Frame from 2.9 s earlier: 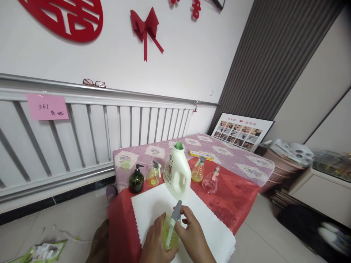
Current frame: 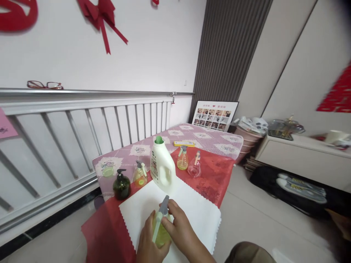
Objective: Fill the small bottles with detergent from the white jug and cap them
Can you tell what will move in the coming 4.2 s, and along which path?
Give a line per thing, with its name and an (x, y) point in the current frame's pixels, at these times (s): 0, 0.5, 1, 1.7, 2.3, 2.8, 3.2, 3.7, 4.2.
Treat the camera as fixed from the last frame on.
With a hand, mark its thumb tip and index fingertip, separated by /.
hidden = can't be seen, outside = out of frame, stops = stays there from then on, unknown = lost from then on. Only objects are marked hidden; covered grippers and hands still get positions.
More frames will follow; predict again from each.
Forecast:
yellow-green translucent bottle: (161, 233) (160, 233) (161, 230) (161, 227) (159, 220) (162, 217) stops
gray and green spray head: (163, 208) (164, 212) (161, 210) (164, 208) (166, 207) (170, 205) (170, 207) stops
right hand: (163, 219)/(160, 214) (165, 221)/(159, 215) (163, 221)/(162, 216) (161, 216)/(157, 213) (157, 213)/(155, 204) (160, 210)/(160, 199) (159, 213)/(161, 204) (161, 214)/(161, 207) (162, 211)/(162, 209)

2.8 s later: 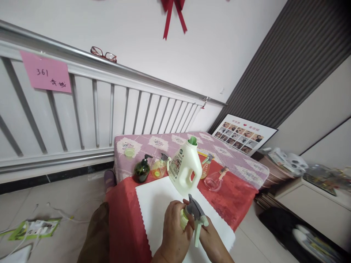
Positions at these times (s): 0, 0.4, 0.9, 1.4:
right hand: (186, 212)/(182, 200) (186, 215)/(187, 206) (190, 217)/(187, 209) (189, 215)/(188, 212)

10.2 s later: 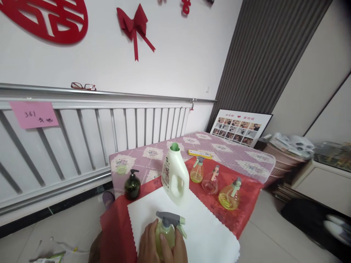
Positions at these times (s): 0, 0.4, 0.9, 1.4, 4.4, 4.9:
left hand: (160, 236)/(156, 220) (160, 238)/(155, 221) (161, 239)/(156, 221) (164, 242)/(156, 220) unknown
right hand: (162, 233)/(165, 221) (161, 224)/(160, 222) (162, 224)/(165, 222) (163, 225)/(164, 222) (191, 182)/(191, 179) (184, 172)/(184, 171)

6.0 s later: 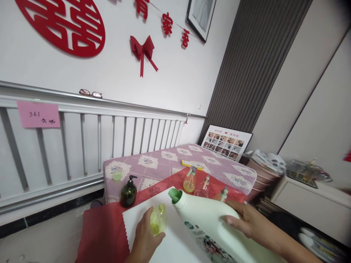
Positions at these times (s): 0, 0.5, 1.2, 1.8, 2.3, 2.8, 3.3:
white detergent jug: (217, 230) (212, 229) (210, 228) (210, 227) (211, 225) stops
left hand: (158, 234)/(150, 208) (157, 239)/(150, 211) (156, 239)/(151, 212) stops
right hand: (221, 215)/(221, 219) (208, 214)/(213, 217) (198, 211)/(205, 213) (195, 207)/(202, 209) (195, 206)/(199, 206) stops

